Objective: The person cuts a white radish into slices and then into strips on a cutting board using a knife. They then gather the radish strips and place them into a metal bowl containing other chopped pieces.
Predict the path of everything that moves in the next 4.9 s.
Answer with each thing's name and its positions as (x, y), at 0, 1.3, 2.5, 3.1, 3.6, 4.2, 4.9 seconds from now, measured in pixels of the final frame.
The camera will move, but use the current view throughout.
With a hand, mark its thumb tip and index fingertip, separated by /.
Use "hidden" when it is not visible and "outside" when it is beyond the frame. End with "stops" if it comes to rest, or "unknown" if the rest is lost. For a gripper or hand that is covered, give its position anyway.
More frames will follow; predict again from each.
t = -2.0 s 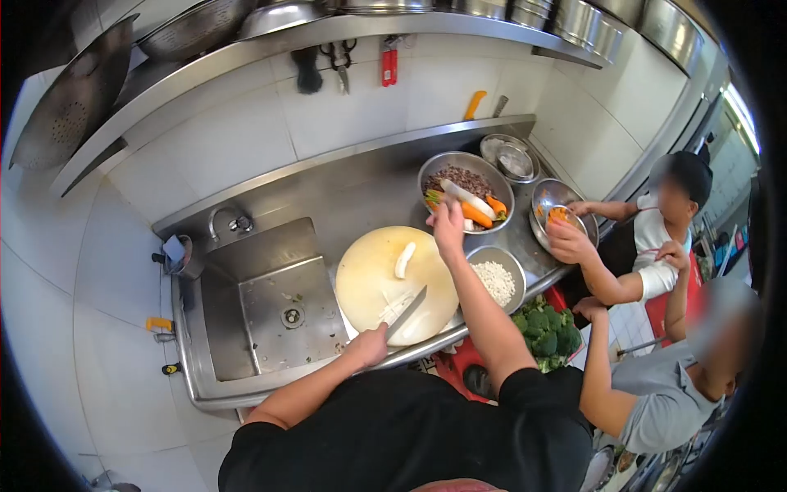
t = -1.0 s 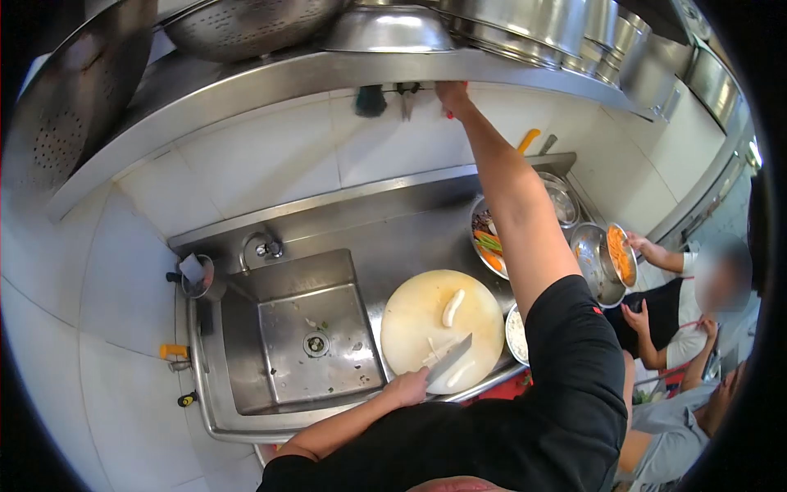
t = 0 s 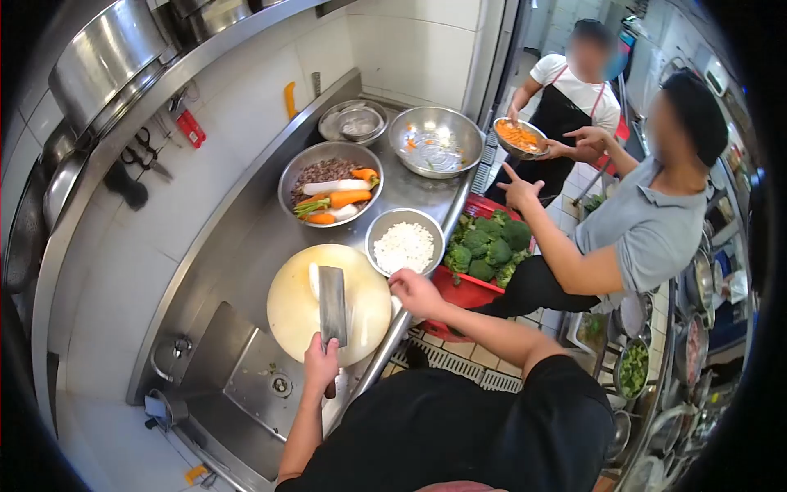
steel cleaver: (332, 307) (347, 333) (357, 332) (331, 317) (334, 349) (352, 358) (301, 338)
bunch of white radish strips: (348, 323) (348, 323) (348, 327) (346, 326) (334, 332) (340, 329) (342, 326)
left hand: (335, 340)/(331, 340) (344, 364)/(338, 363) (357, 362)/(349, 362) (334, 355)/(328, 335) (332, 379)/(336, 360) (334, 394)/(335, 374) (306, 383)/(295, 364)
right hand: (395, 292)/(393, 285) (368, 331)/(365, 316) (372, 318)/(367, 317) (365, 302)/(363, 298) (341, 327)/(334, 321) (345, 314)/(334, 310) (347, 295)/(345, 291)

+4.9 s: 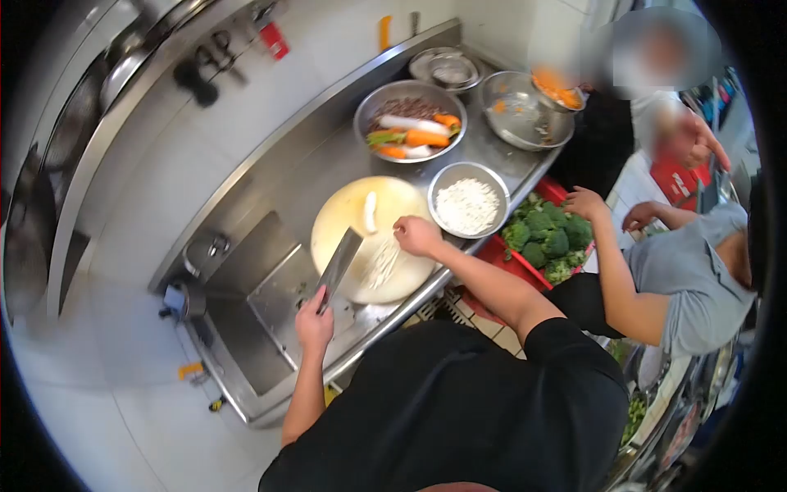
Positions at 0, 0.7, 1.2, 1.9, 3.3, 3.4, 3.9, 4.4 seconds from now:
steel cleaver: (338, 263) (304, 278) (333, 260) (336, 248) (343, 265) (346, 268) (357, 270) (348, 264)
left hand: (327, 309)/(323, 287) (299, 321)/(294, 305) (323, 293)/(319, 283) (327, 284)/(325, 274) (334, 304)/(334, 295) (338, 305)/(337, 297) (349, 307)/(344, 298) (343, 303)/(340, 293)
right hand: (397, 234)/(397, 230) (359, 269)/(355, 261) (376, 285)/(376, 256) (374, 283)/(387, 249) (367, 274)/(379, 249) (368, 276)/(378, 252) stops

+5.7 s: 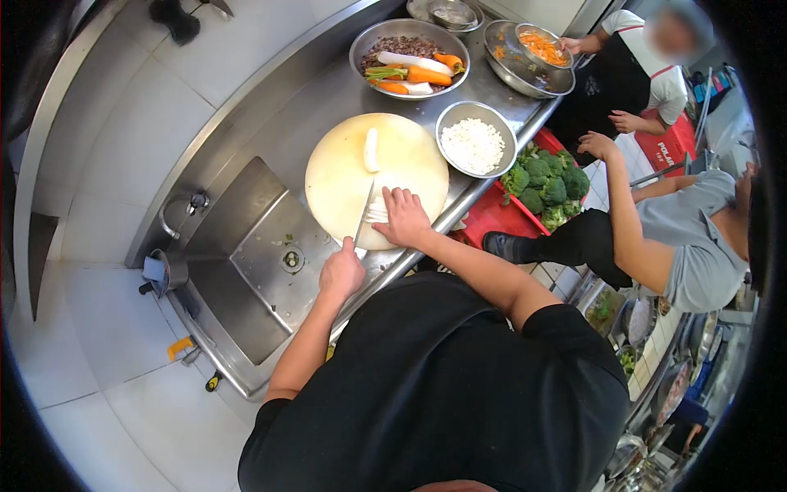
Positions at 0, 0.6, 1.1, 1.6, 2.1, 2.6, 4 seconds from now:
left hand: (354, 256)/(349, 247) (343, 256)/(335, 244) (345, 254)/(338, 248) (354, 254)/(347, 249) (356, 255)/(349, 250) (355, 252)/(348, 247) (366, 245)/(357, 240)
right hand: (375, 223)/(388, 191) (373, 229)/(379, 202) (378, 231)/(382, 202) (376, 224)/(380, 199) (379, 227)/(381, 202) (383, 227)/(378, 207) (385, 225)/(381, 212)

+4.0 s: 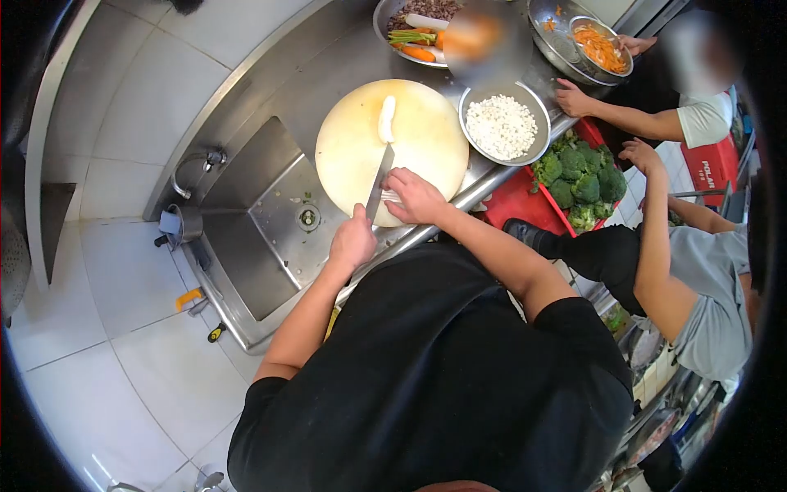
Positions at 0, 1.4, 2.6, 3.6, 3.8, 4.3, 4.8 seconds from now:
right hand: (391, 203)/(387, 189) (394, 211)/(395, 190) (394, 212)/(394, 183) (396, 211)/(393, 182) (395, 210)/(393, 181) (394, 210)/(397, 179) (392, 208)/(397, 176)

